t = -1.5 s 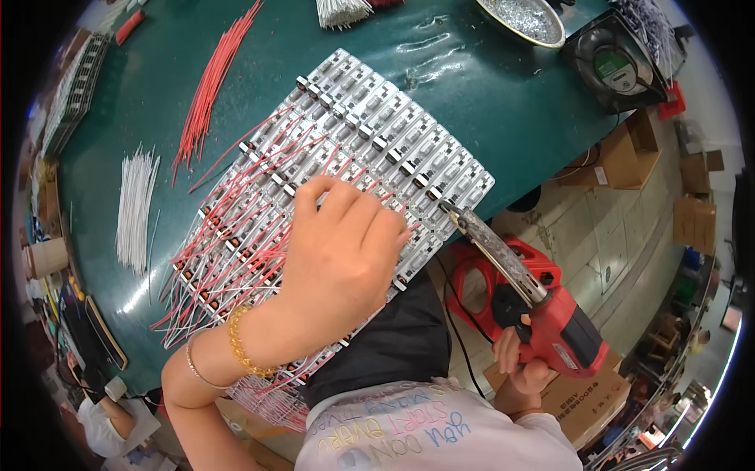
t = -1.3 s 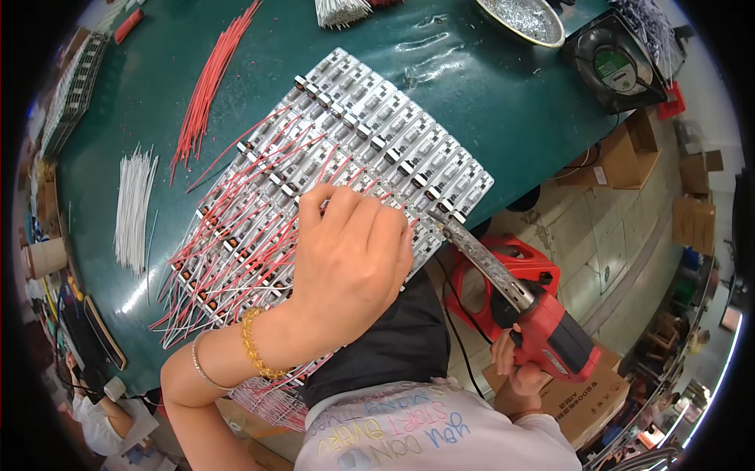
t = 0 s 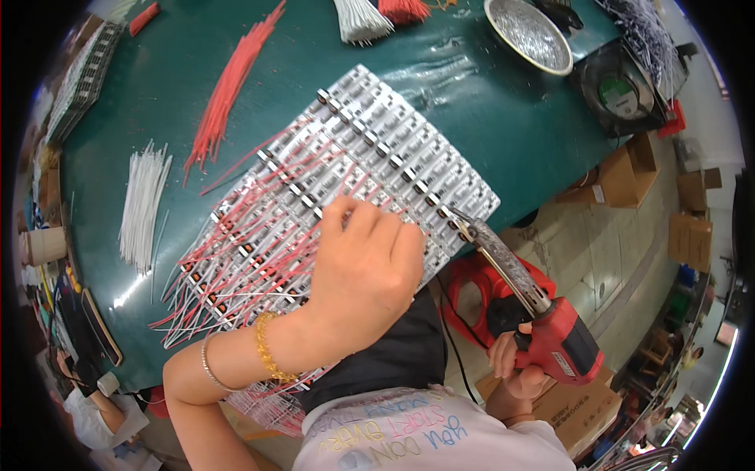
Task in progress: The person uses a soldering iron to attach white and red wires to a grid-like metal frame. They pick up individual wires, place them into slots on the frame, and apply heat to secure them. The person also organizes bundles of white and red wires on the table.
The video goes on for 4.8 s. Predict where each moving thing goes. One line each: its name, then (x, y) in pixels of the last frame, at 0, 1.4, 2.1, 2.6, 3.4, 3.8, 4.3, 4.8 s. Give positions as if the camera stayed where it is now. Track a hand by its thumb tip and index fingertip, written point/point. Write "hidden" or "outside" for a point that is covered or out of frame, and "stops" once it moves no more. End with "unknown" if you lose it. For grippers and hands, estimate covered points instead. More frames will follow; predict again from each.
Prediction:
red soldering gun: (552, 324) (550, 296) (553, 342) (533, 350) (534, 351) (546, 353) (536, 353) (545, 353)
single red wire: hidden (235, 70) (414, 268) (418, 268) (419, 269) (436, 281) (435, 270) (437, 269)
left hand: (409, 248)/(404, 251) (228, 71)/(226, 75) (411, 272)/(403, 278) (407, 274)/(402, 281) (407, 274)/(401, 281) (421, 286)/(421, 281) (420, 279)/(419, 281) (421, 279)/(420, 279)
right hand: (541, 384)/(523, 317) (537, 352)/(520, 299) (544, 395)/(528, 327) (511, 399)/(499, 394) (507, 392)/(506, 384) (521, 397)/(509, 379) (518, 403)/(499, 375) (535, 397)/(516, 348)

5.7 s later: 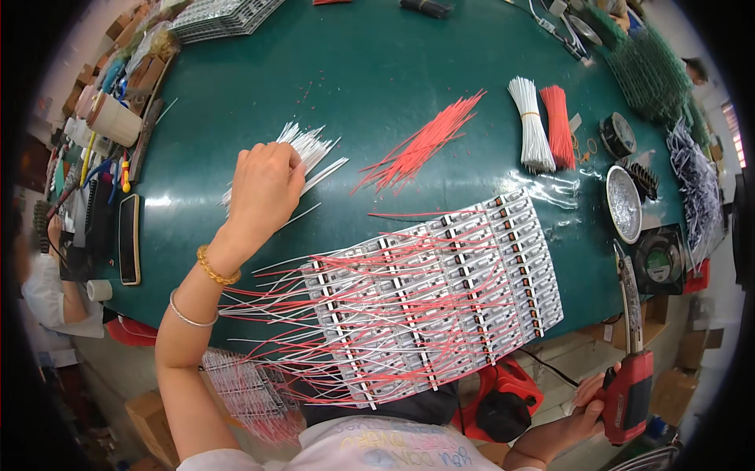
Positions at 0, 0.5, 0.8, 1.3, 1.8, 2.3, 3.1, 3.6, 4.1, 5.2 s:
red soldering gun: (630, 371) (627, 367) (611, 358) (602, 352) (603, 337) (562, 287) (563, 297) (565, 308) (559, 312) hidden
small bunch of white wires: hidden (334, 151) (290, 162) (281, 173) (396, 183) (450, 205) (451, 205) (452, 221) (452, 223) (471, 231)
left hand: (298, 166)/(294, 168) (331, 157)/(328, 157) (300, 162)/(294, 158) (283, 172)/(278, 170) (388, 186)/(376, 194) (449, 209)/(434, 212) (448, 207)/(433, 209) (452, 228)/(436, 232) (453, 230)/(436, 233) (470, 237)/(457, 240)
right hand: (615, 386)/(630, 360) (604, 392)/(622, 350) (585, 396)/(603, 347) (576, 395)/(593, 344) (573, 388)/(584, 329) (560, 343)/(547, 306) (543, 356)/(547, 314) (555, 366)/(548, 323) (542, 368)/(544, 325) unknown

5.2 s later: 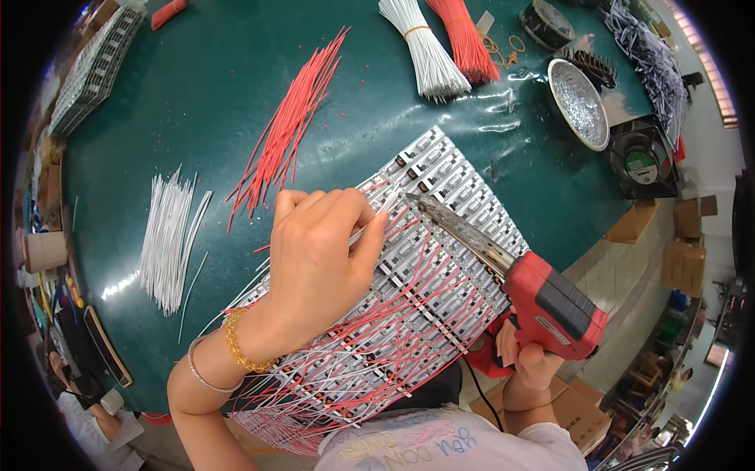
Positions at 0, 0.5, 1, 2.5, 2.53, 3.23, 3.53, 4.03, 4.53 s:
red soldering gun: hidden hidden (557, 299) (540, 300) (540, 300) (545, 312) (543, 311) (531, 313) (548, 316)
small bunch of white wires: (380, 212) (379, 213) (398, 228) (392, 226) (392, 227) (406, 232) stops
left hand: (381, 219)/(364, 231) (380, 220)/(362, 230) (383, 224)/(368, 241) (390, 232)/(375, 241) (391, 232)/(375, 241) (404, 236)/(391, 249) (404, 237)/(391, 245) unknown

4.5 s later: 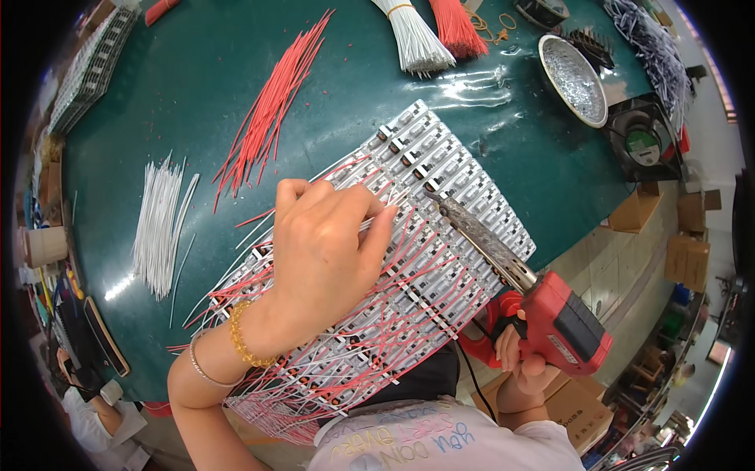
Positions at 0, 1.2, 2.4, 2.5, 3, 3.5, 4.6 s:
red soldering gun: (545, 301) (537, 311) (561, 316) (561, 318) (537, 314) (538, 318) (547, 332)
small bunch of white wires: (390, 207) (398, 231) (419, 236) (419, 234) (417, 233) hidden (431, 241)
left hand: (384, 214)/(372, 220) (392, 235)/(382, 240) (409, 238)/(398, 246) (413, 242)/(402, 253) (409, 241)/(401, 252) unknown
right hand: (531, 373)/(517, 307) (522, 371)/(520, 312) (548, 378)/(534, 312) (544, 381)/(533, 313) (507, 355)/(512, 326) (516, 367)/(511, 327) (534, 391)/(521, 326)

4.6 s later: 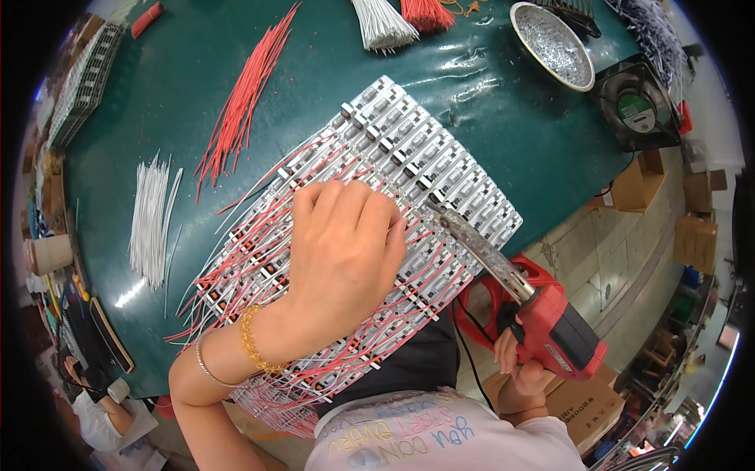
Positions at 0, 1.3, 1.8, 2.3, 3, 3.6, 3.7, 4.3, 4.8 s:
red soldering gun: (543, 313) (560, 285) (567, 293) (565, 330) (552, 328) (567, 337) (563, 339) (551, 337) (569, 336)
small bunch of white wires: hidden hidden (156, 176) (402, 247) (399, 250) (424, 252) (420, 250) (420, 250) (428, 254)
left hand: (391, 222)/(390, 225) (162, 197)/(153, 195) (156, 184)/(156, 190) (398, 253)/(388, 260) (391, 259)/(383, 266) (411, 260)/(403, 266) (411, 257)/(404, 265) (410, 257)/(403, 266) (418, 255)/(406, 271)
right hand: (529, 378)/(515, 308) (552, 345)/(532, 284) (554, 352)/(536, 292) (552, 398)/(534, 321) (539, 401)/(521, 328) (556, 398)/(535, 320) (546, 402)/(530, 328) (539, 403)/(520, 334) (561, 397)/(540, 328)

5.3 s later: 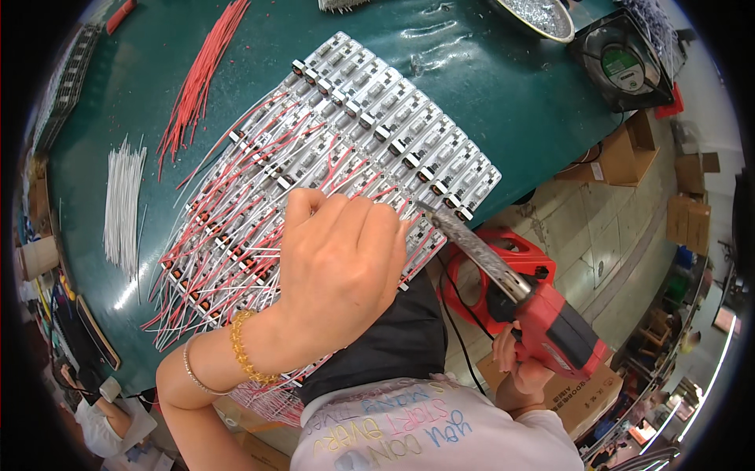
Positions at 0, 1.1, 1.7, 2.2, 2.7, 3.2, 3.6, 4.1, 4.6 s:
red soldering gun: (540, 312) (547, 323) (548, 323) (561, 324) (563, 324) (545, 326) (548, 327) (601, 304) (644, 157)
small bunch of white wires: (403, 219) (419, 233) (425, 231) (418, 241) hidden hidden hidden hidden hidden
left hand: (400, 230)/(383, 243) (401, 237)/(401, 247) (403, 237)/(400, 249) (400, 248)/(407, 244) (402, 258)/(411, 253) (418, 239)/(419, 235) (420, 236)/(420, 235) (417, 246)/(418, 238) (524, 414)/(577, 319)
right hand: (522, 379)/(515, 316) (533, 391)/(520, 323) (540, 385)/(524, 315) (550, 383)/(534, 309) (550, 385)/(534, 312) (528, 388)/(517, 330) (523, 384)/(515, 338) (565, 366)/(586, 288) (584, 269)/(628, 188)

